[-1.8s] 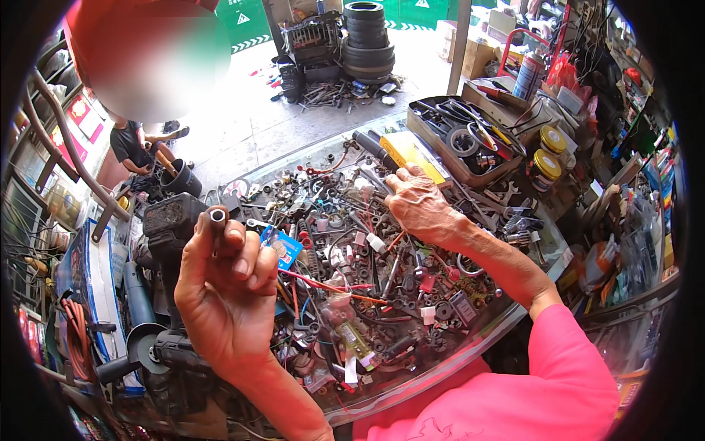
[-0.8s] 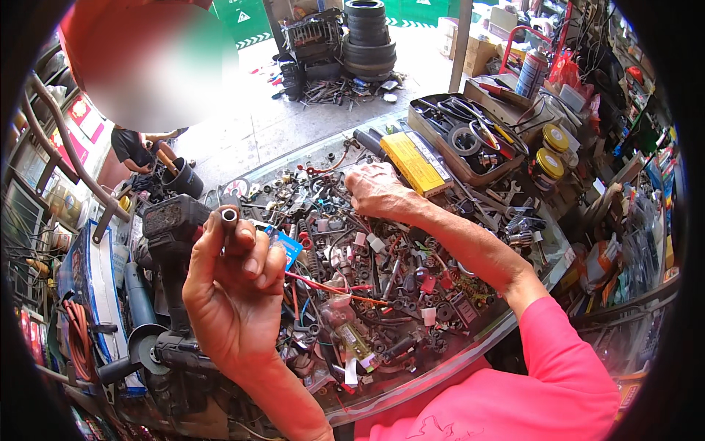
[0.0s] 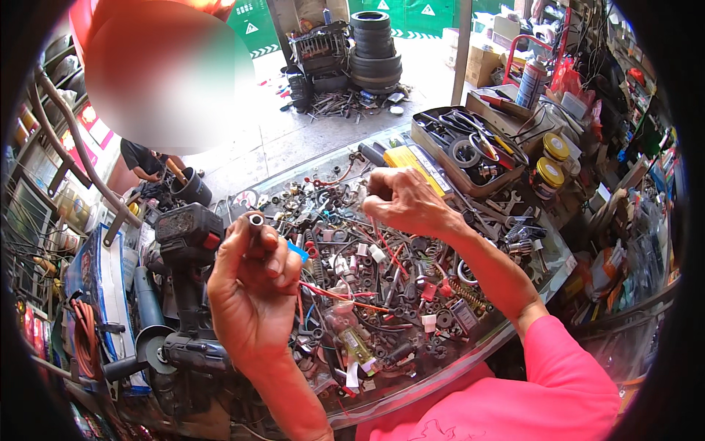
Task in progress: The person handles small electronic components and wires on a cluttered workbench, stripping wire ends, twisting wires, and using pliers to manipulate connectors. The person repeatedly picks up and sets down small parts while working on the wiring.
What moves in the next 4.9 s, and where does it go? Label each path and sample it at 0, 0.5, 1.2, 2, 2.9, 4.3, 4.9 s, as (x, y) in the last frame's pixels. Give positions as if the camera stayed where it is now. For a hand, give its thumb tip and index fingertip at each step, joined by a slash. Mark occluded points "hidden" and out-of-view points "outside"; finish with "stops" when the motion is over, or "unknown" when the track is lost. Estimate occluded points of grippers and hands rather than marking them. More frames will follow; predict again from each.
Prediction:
metal hex socket tube: (256, 224) (325, 232) (350, 238) (295, 229) (291, 229) (299, 229) (288, 227)
short steel bit: (367, 198) (377, 207) (366, 243) hidden hidden hidden hidden
red and orange wires: (342, 298) (342, 298) (342, 298) (342, 298) (335, 260) (340, 257) (340, 257)
left hand: (228, 231)/(248, 222) (308, 225)/(325, 215) (338, 231)/(342, 228) (266, 218)/(286, 211) (260, 218)/(287, 211) (264, 218)/(293, 207) (257, 221)/(287, 204)
right hand: (370, 205)/(380, 201) (394, 209)/(388, 214) (384, 252)/(379, 245) (359, 291)/(350, 281) (371, 268)/(368, 255) (383, 310)/(382, 306) (390, 311)/(395, 301)

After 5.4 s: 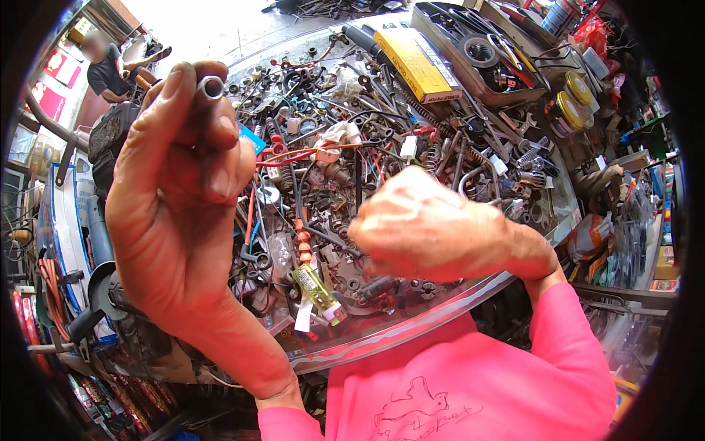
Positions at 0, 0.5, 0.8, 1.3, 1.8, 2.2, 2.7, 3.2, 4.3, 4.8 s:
metal hex socket tube: (209, 92) (201, 91) (210, 89) (213, 106) (188, 125) (202, 121) (182, 125) (144, 136) (167, 135) (158, 120)
steel coil spring: (432, 158) (432, 158) (432, 158) (432, 158) (432, 158) (431, 168) (376, 194) stops
left hand: (158, 90)/(213, 59) (153, 95)/(207, 57) (162, 90)/(212, 58) (163, 100)/(215, 71) (146, 110)/(189, 86) (159, 107)/(205, 84) (140, 120)/(184, 95) (107, 136)/(140, 106) (135, 126)/(162, 117) (138, 116)/(162, 116)
right hand: (375, 265)/(388, 242) (369, 250)/(386, 222) (335, 207)/(369, 193) (361, 213)/(359, 205) (446, 150)/(463, 143) (443, 156)/(451, 142) (410, 201)/(419, 176) (481, 216)/(498, 184) (466, 212)/(474, 198) (467, 206)/(473, 183)

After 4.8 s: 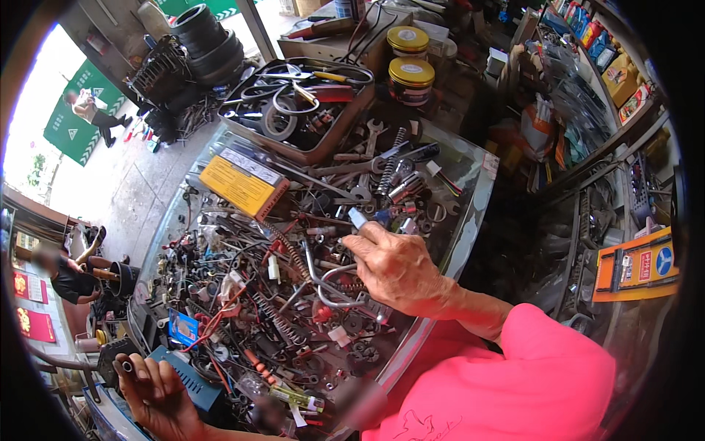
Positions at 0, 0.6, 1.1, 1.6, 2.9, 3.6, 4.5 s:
metal hex socket tube: (127, 367) (123, 372) (128, 366) (129, 363) (124, 375) stops
left hand: (117, 370)/(126, 366) (112, 372)/(122, 367) (117, 373)/(128, 365) (117, 364)/(128, 359) (114, 381)/(113, 352) (111, 384)/(112, 357) (109, 388)/(109, 358)
right hand: (360, 262)/(349, 242) (359, 280)/(351, 270) (406, 225)/(401, 215) (391, 246)/(388, 236) (373, 253)/(366, 222) (348, 302)/(337, 275) (335, 352)/(334, 346)

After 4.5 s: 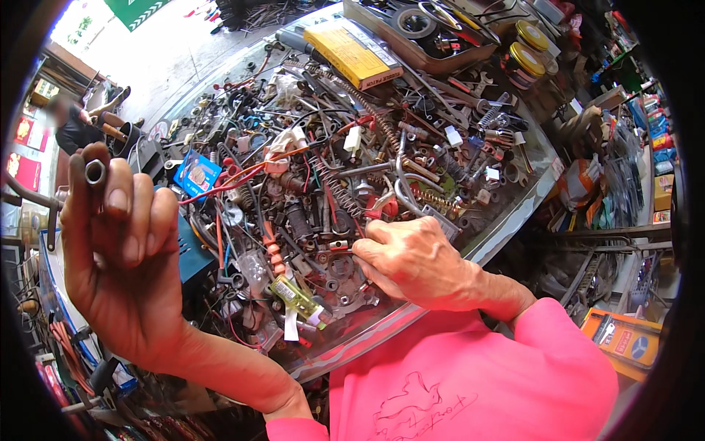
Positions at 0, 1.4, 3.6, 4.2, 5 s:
metal hex socket tube: (95, 176) (110, 192) (61, 186) (43, 209) hidden
translucent green lighter: (297, 300) (297, 300) hidden (266, 208) (271, 208)
left hand: (69, 189)/(100, 135) (86, 193)/(109, 153) (44, 208)/(63, 176) (34, 228)/(46, 214) (32, 239)/(46, 269)
right hand: (370, 264)/(373, 256) (418, 102)/(433, 94) (310, 320)/(280, 273) (262, 218)/(258, 178) (328, 293)/(340, 264)

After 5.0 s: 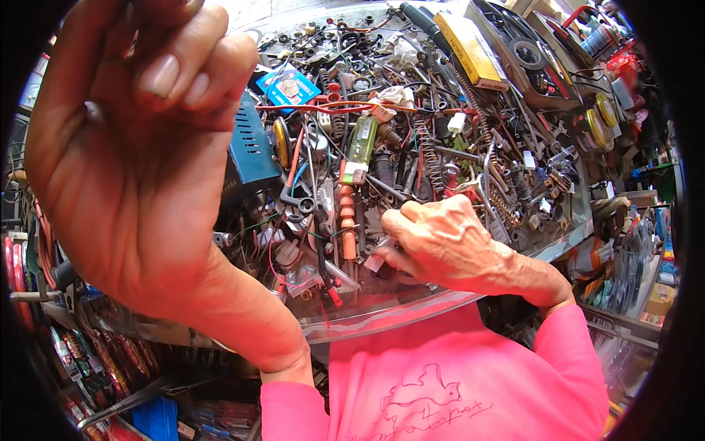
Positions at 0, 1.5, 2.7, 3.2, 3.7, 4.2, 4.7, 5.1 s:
metal hex socket tube: hidden hidden (411, 47) (415, 54) (422, 50) (426, 52) (432, 63) (422, 53)
thin brass pin: hidden hidden (475, 26) (478, 27) (451, 41) (455, 60) (441, 68) (437, 54)
left hand: outside/(109, 37) (113, 5)/(105, 44) (382, 23)/(406, 29) (391, 37)/(412, 31) (407, 43)/(406, 32) (441, 48)/(421, 39) (432, 45)/(422, 59) (418, 54)/(417, 39)
right hand: (380, 255)/(403, 231) (393, 313)/(378, 293) (495, 17)/(462, 4) (492, 21)/(487, 19) (470, 53)/(471, 50) (459, 70)/(441, 55) (471, 60)/(460, 99) (464, 41)/(448, 102)

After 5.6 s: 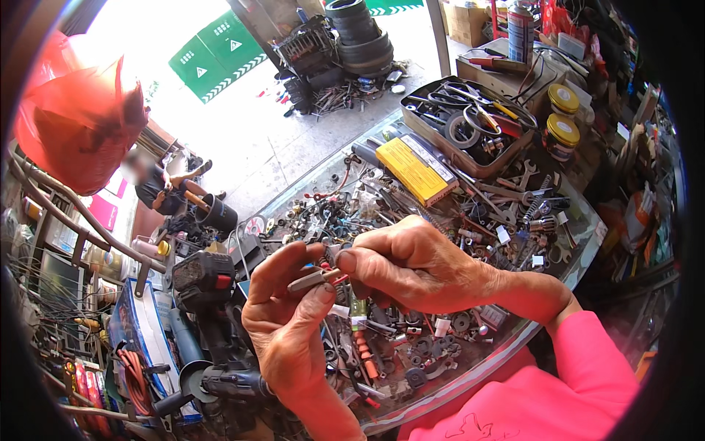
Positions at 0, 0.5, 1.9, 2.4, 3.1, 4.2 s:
metal hex socket tube: (306, 282) (320, 271) (316, 269) (333, 267) (312, 271) (332, 269)
thin brass pin: (332, 273) (340, 267) (341, 260) (348, 245) (329, 265) (338, 264)
left hand: (320, 287)/(293, 245) (298, 267)/(319, 264) (321, 278)/(312, 258) (330, 278)/(323, 261) (286, 264)/(315, 261) (324, 279)/(317, 260)
right hand: (344, 261)/(365, 288) (351, 256)/(377, 285) (355, 257)/(371, 265) (353, 265)/(348, 252) (358, 274)/(349, 258) (355, 264)/(363, 255)

